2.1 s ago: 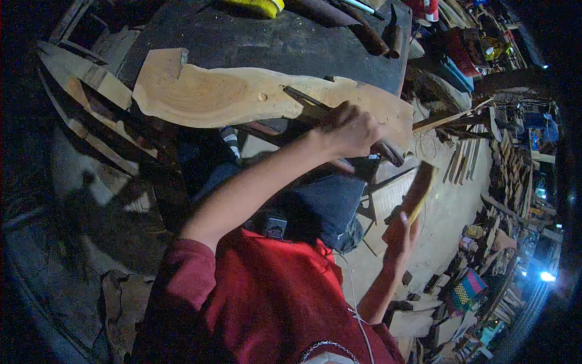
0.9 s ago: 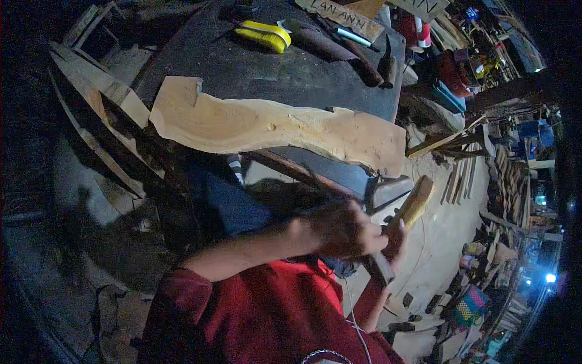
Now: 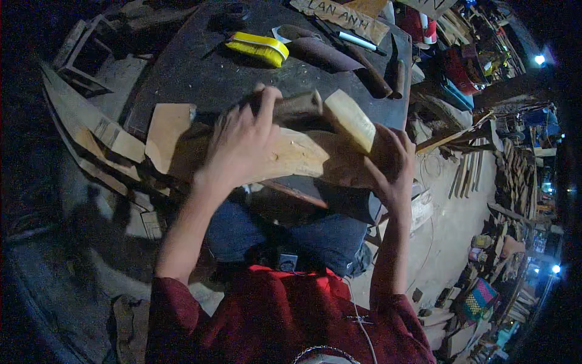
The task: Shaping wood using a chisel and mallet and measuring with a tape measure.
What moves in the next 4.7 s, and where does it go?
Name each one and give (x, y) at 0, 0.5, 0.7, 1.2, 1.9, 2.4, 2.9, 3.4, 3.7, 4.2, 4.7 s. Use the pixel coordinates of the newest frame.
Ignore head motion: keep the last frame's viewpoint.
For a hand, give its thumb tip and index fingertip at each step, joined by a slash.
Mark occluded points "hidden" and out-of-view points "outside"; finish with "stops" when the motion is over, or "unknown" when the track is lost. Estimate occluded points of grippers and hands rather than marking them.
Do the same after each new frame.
long wavy-edged wooden slab: (286, 153) (286, 153) (286, 153) (286, 153) (312, 186) (304, 196) (298, 200) (293, 199) (294, 199) (285, 206) (294, 203)
wooden-handled chisel: (268, 109) (255, 82) (249, 100) stops
pale wooden club mallet: (353, 124) (346, 93) (344, 92) (356, 103) stops
curled purple-brown sandpaper sheet: (318, 51) (318, 51) (318, 51) (316, 35) (403, 180) (361, 193) (345, 188) (352, 176) (350, 179) (286, 181) (290, 176)
left hand: (268, 127)/(268, 96) (261, 94)/(267, 66) (238, 117)/(234, 91) (165, 171)/(159, 163) (181, 222)/(189, 207) (164, 225)/(177, 204) (150, 215)/(166, 199) (161, 207)/(176, 194) (164, 207)/(179, 193) (162, 206)/(177, 193) (175, 202)/(178, 190)
right hand: (365, 159)/(382, 127) (370, 118)/(369, 88) (367, 93)/(369, 69) (338, 62)/(347, 43) (399, 197)/(441, 180) (333, 214)/(384, 203) (325, 219)/(370, 179) (318, 219)/(347, 181) (318, 205)/(342, 176) (255, 236)/(276, 198) (260, 232)/(275, 195)

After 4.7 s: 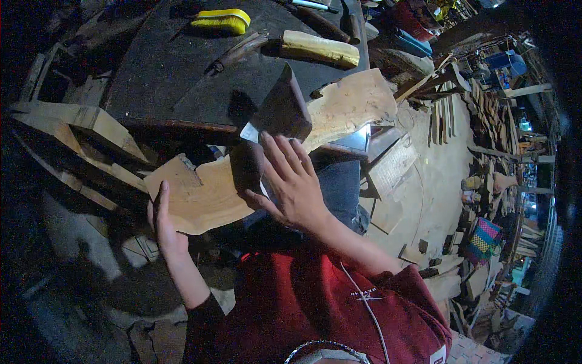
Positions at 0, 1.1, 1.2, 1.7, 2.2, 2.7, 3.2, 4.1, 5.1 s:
long wavy-edged wooden slab: (284, 150) (298, 138) (284, 145) (304, 140) (300, 140) (305, 138) (293, 142) (300, 129) (303, 125)
curled purple-brown sandpaper sheet: (273, 127) (363, 101) (297, 122) (345, 114) (312, 122) (380, 109) (291, 110) (295, 108) (386, 92)
left hand: (162, 186)/(163, 176) (172, 187)/(168, 178) (175, 184)/(172, 177) (191, 180)/(183, 181) (192, 181)/(184, 178) (193, 191)/(152, 169) (296, 206)/(271, 136) (274, 186)/(269, 132) (279, 190)/(273, 134)
right hand: (256, 190)/(263, 146) (339, 133)/(339, 123) (337, 128)/(334, 119) (355, 123)/(353, 122) (343, 150)/(336, 142) (361, 138)/(357, 128) (330, 160)/(320, 141) (332, 155)/(327, 137) (372, 127)/(365, 121)

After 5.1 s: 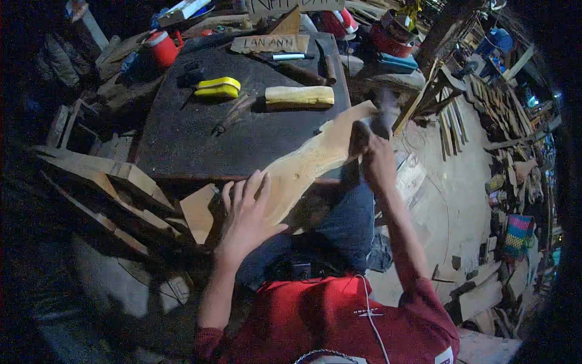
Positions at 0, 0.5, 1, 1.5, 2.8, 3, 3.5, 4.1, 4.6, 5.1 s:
long wavy-edged wooden slab: (298, 168) (301, 168) (302, 168) (292, 175) (290, 178) (300, 175) (292, 182) (304, 162) (319, 156) (317, 156)
curled purple-brown sandpaper sheet: (376, 120) (373, 128) (370, 139) (334, 152) (277, 50) stops
yellow scrub brush: (217, 87) (217, 87) (217, 87) (217, 87) (217, 89) (276, 103) (304, 169) (323, 135) (221, 191) (379, 111)
left hand: (282, 227)/(269, 180) (288, 226)/(274, 178) (293, 221)/(272, 174) (292, 222)/(271, 175) (206, 231)/(191, 217) (193, 223)/(195, 216) (213, 214)/(206, 207) (194, 209)/(188, 195) (187, 206)/(171, 190) (183, 188)/(175, 176)
right hand: (365, 158)/(358, 153) (343, 186)/(334, 171) (342, 184)/(338, 170) (344, 181)/(343, 165) (246, 88)/(245, 69) (286, 117)/(290, 92) (332, 176)/(321, 163) (336, 152)/(332, 134) (262, 206)/(225, 182) (373, 137)/(375, 118)

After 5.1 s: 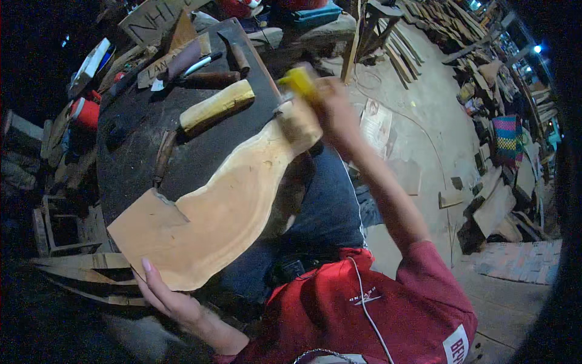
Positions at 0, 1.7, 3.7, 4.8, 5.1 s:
long wavy-edged wooden slab: (256, 162) (260, 147) (239, 175) (222, 185) (222, 185)
yellow scrub brush: (301, 85) (217, 166) (347, 89) (242, 31) (258, 135)
left hand: (146, 264)/(138, 250) (119, 257)/(127, 246) (150, 252)/(152, 248) (148, 267)/(146, 263) (153, 262)/(152, 258)
right hand: (312, 110)/(306, 88) (260, 166)/(248, 146) (350, 95)/(346, 98) (264, 83)/outside (272, 151)/(264, 101)

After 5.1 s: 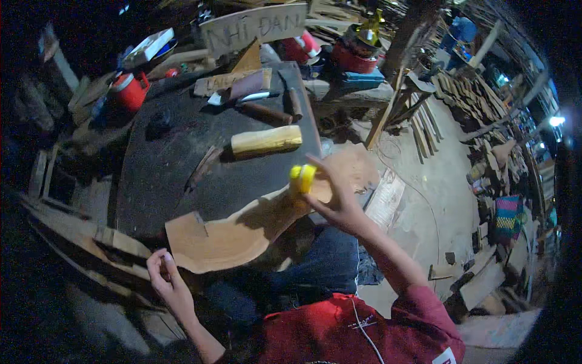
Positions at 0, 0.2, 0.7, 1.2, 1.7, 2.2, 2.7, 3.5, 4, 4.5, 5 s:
long wavy-edged wooden slab: (280, 207) (280, 207) (280, 207) (314, 194) (310, 196) (307, 195) (306, 195) (304, 196) (301, 196) (301, 195) (296, 197)
yellow scrub brush: (303, 178) (311, 178) (289, 207) (372, 196) (378, 201) (376, 202) (374, 205) (374, 202) (377, 203) (377, 188) (371, 192)
left hand: (166, 254)/(165, 250) (171, 252)/(169, 248) (247, 247)/(221, 226) (288, 233)/(276, 199) (287, 228)/(279, 198) (287, 227)/(278, 198) unknown
right hand: (309, 195)/(317, 153) (313, 197)/(320, 163) (297, 228)/(304, 190) (365, 206)/(378, 193) (371, 208)/(387, 196) (371, 213)/(386, 200) (368, 216)/(385, 202) (366, 213)/(383, 199) (372, 213)/(389, 200) (371, 198)/(389, 185) (362, 204)/(382, 190)

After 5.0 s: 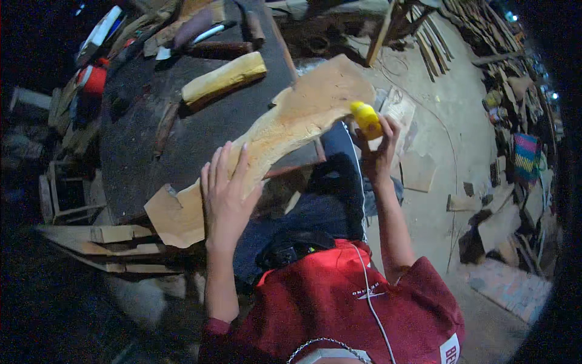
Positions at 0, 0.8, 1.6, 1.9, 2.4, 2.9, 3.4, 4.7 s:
long wavy-edged wooden slab: (261, 144) (234, 171) (255, 155) (246, 157) (300, 173) (281, 159) (58, 217) (80, 253)
yellow scrub brush: (366, 119) (246, 95) (136, 82) stops
left hand: (255, 185)/(245, 146) (223, 210)/(199, 188) (165, 224)/(151, 218) (156, 231)/(157, 221) (184, 237)/(184, 227) (195, 258)/(187, 236) (140, 289)/(127, 272) (113, 256)/(117, 247)
right hand: (358, 134)/(379, 117) (262, 111)/(259, 101) (369, 91)/(391, 75) (349, 93)/(346, 92) (390, 125)/(392, 111) (402, 60)/(384, 49) (107, 242)/(109, 216) (104, 237)/(110, 233)

